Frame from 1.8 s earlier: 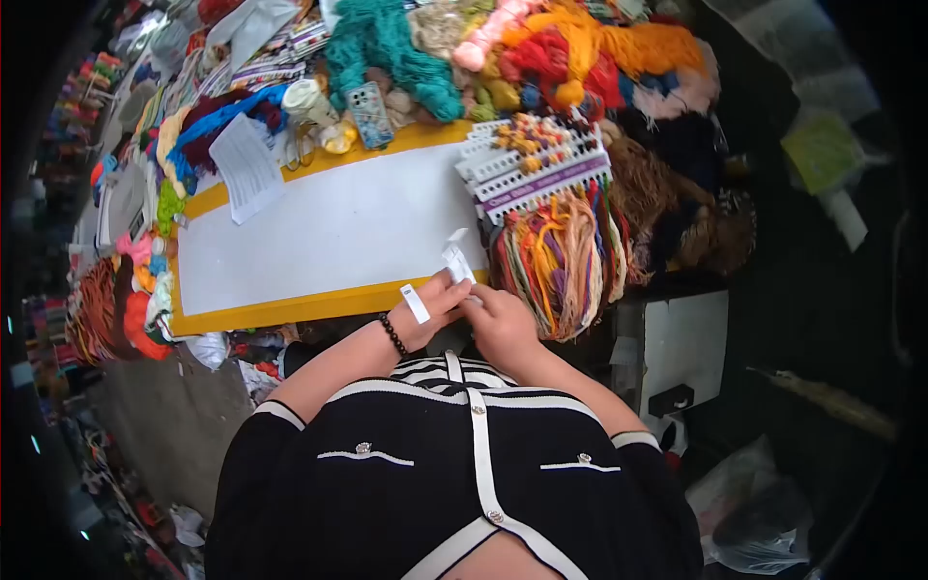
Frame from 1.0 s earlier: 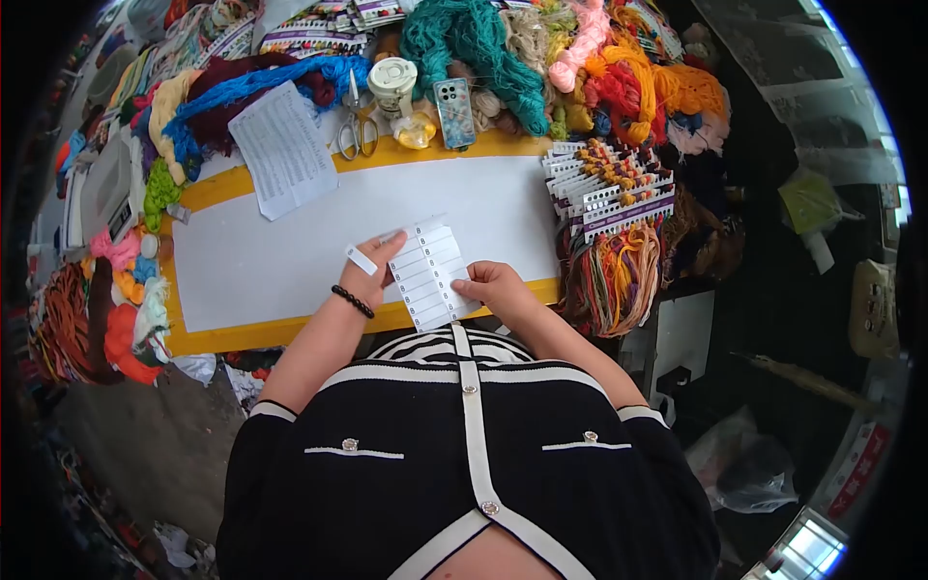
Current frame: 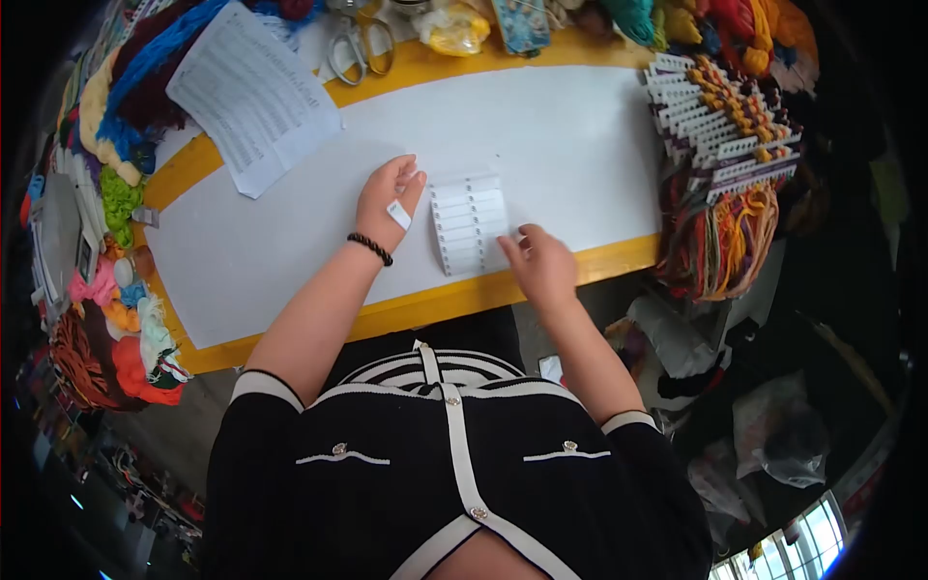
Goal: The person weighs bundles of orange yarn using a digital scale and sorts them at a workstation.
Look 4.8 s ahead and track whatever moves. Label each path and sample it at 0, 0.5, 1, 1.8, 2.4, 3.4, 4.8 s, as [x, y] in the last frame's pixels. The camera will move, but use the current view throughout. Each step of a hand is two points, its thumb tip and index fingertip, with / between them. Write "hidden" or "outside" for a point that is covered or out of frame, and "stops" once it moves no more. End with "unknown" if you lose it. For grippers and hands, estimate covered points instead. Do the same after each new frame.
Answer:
scissors: [358, 32] [357, 30] [430, 126] [471, 154] [463, 170] stops
digital scale: [87, 217] [87, 217] [87, 217] [87, 217] [87, 217] [94, 294] [327, 327]
clear plastic tray: [55, 217] [55, 217] [55, 217] [55, 217] [55, 217] [52, 260] [277, 255]
left hand: [419, 178]/[411, 162] [384, 249]/[395, 239] [363, 261]/[377, 248] [264, 335]/[268, 322] [87, 308]/[97, 284] [97, 303]/[98, 297] [314, 354]/[286, 351]
right hand: [508, 245]/[522, 239] [351, 60]/[377, 44] [433, 184]/[456, 181] [471, 194]/[500, 185] [302, 257]/[295, 230] [299, 257]/[295, 232] [355, 283]/[383, 224]

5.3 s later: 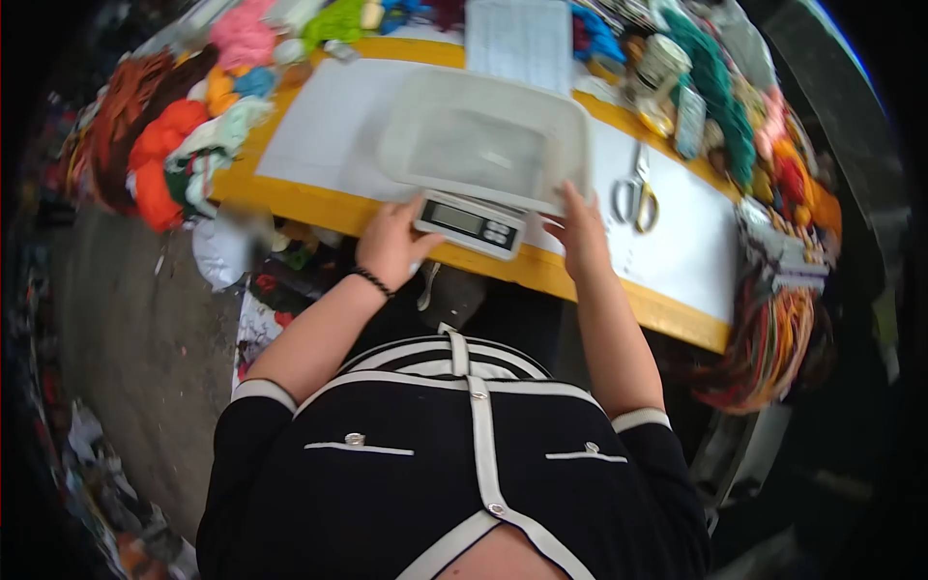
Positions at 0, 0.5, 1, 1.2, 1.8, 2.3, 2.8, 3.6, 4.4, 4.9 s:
large orange yarn skein: [167, 142] [167, 142] [171, 132] [147, 132] [219, 208] [367, 212] [303, 276] [438, 317] [457, 311] [450, 298]
left hand: [437, 237]/[423, 201] [273, 166]/[272, 162] [167, 154]/[160, 135] [136, 154]/[125, 146] [173, 241]/[183, 194] [281, 215]/[335, 211] [169, 219]/[234, 210] [363, 304]/[360, 302] [199, 305]/[202, 307] [322, 301]/[321, 302]
right hand: [570, 187]/[569, 182] [642, 243]/[644, 228] [653, 263]/[666, 253] [658, 251]/[681, 233] [243, 268]/[244, 215] [372, 262]/[379, 224] [431, 339]/[422, 335] [546, 355]/[529, 348] [626, 362]/[604, 356] [775, 344]/[737, 284]

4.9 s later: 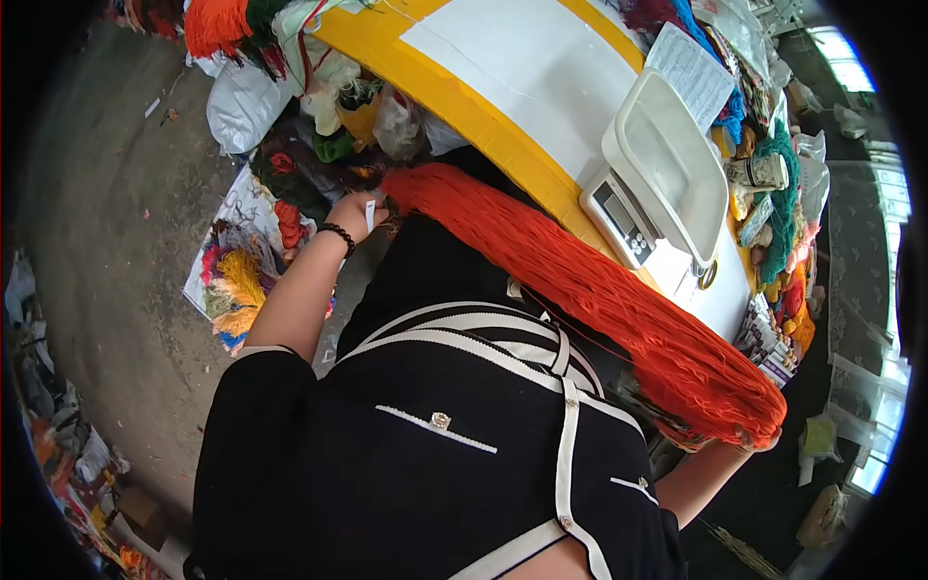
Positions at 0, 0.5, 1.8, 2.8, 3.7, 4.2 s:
large orange yarn skein: [594, 290] [601, 291] [738, 311] [658, 177] [525, 33] [561, 39]
left hand: [386, 218]/[379, 217] [395, 190]/[391, 186] [551, 336]/[563, 301] unknown
right hand: [786, 414]/[774, 369] [795, 459]/[801, 405] [869, 443]/[870, 416] [622, 320]/[618, 279] [533, 256]/[533, 221] [510, 249]/[503, 207]

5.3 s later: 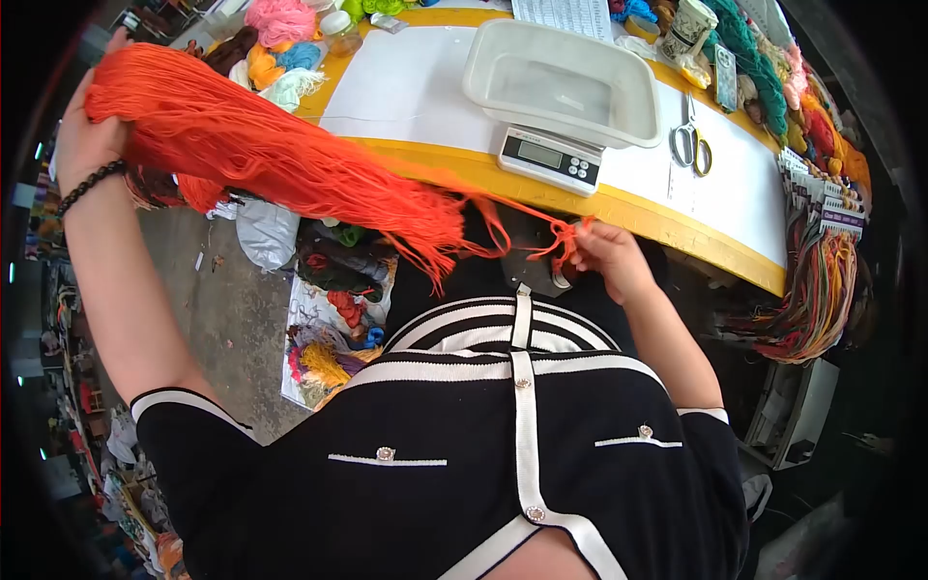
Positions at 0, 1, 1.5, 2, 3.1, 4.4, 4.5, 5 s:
large orange yarn skein: [254, 142] [306, 220] [373, 212] [388, 179] [380, 179] [420, 178] stops
left hand: [92, 73]/[111, 40] [285, 181]/[310, 154] [355, 214]/[400, 183] [399, 158]/[419, 142] [376, 159]/[392, 140] [433, 163]/[457, 147] [431, 164]/[451, 152] [439, 163]/[448, 154]
right hand: [582, 234]/[574, 247] [447, 246]/[438, 219] [383, 269]/[387, 269] [449, 162]/[445, 156] [581, 203]/[575, 166] [452, 175]/[443, 175] [452, 171]/[445, 176] [469, 161]/[458, 165]

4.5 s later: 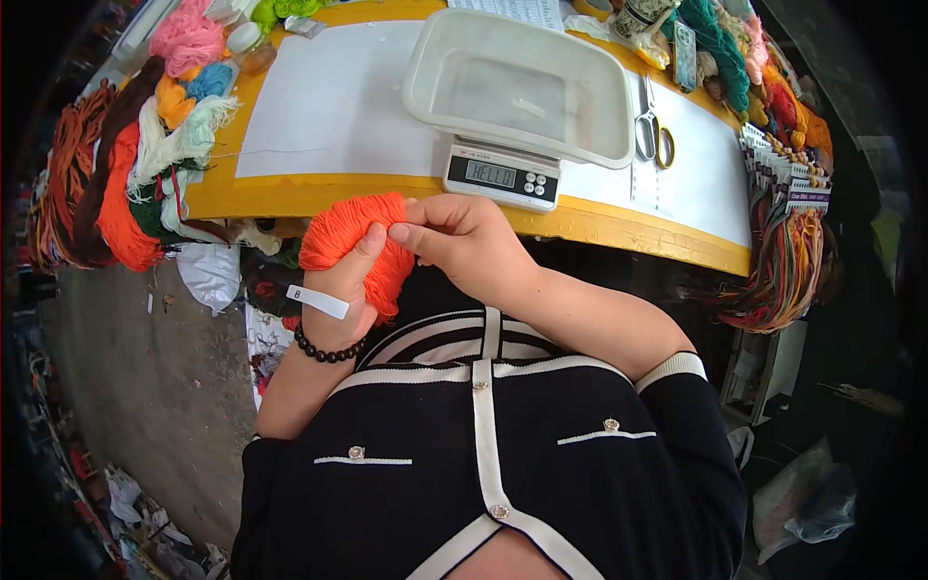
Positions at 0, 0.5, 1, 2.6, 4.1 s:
large orange yarn skein: [360, 244] [358, 236] [270, 289] [300, 279] [384, 254]
small orange yarn bundle: hidden [413, 201] [586, 215] [600, 28] [522, 101]
left hand: [374, 227]/[394, 203] [383, 223]/[391, 205] [162, 265]/[163, 273] [293, 250]/[314, 235] [431, 258]/[441, 220]
right hand: [399, 232]/[391, 233] [418, 215]/[406, 220] [659, 224]/[655, 234] unknown

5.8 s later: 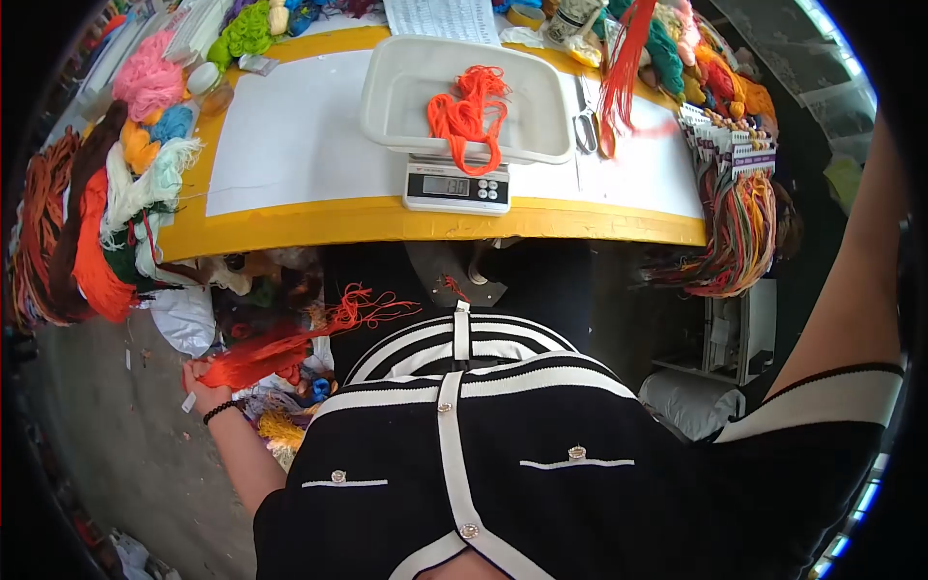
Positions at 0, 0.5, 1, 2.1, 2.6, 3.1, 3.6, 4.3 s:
large orange yarn skein: hidden [256, 336] [269, 334] [336, 285] [309, 291] [332, 289] [342, 287] [345, 286]
small orange yarn bundle: [468, 116] [468, 116] [468, 116] [468, 116] [710, 167] [421, 238] [405, 251] [408, 255]

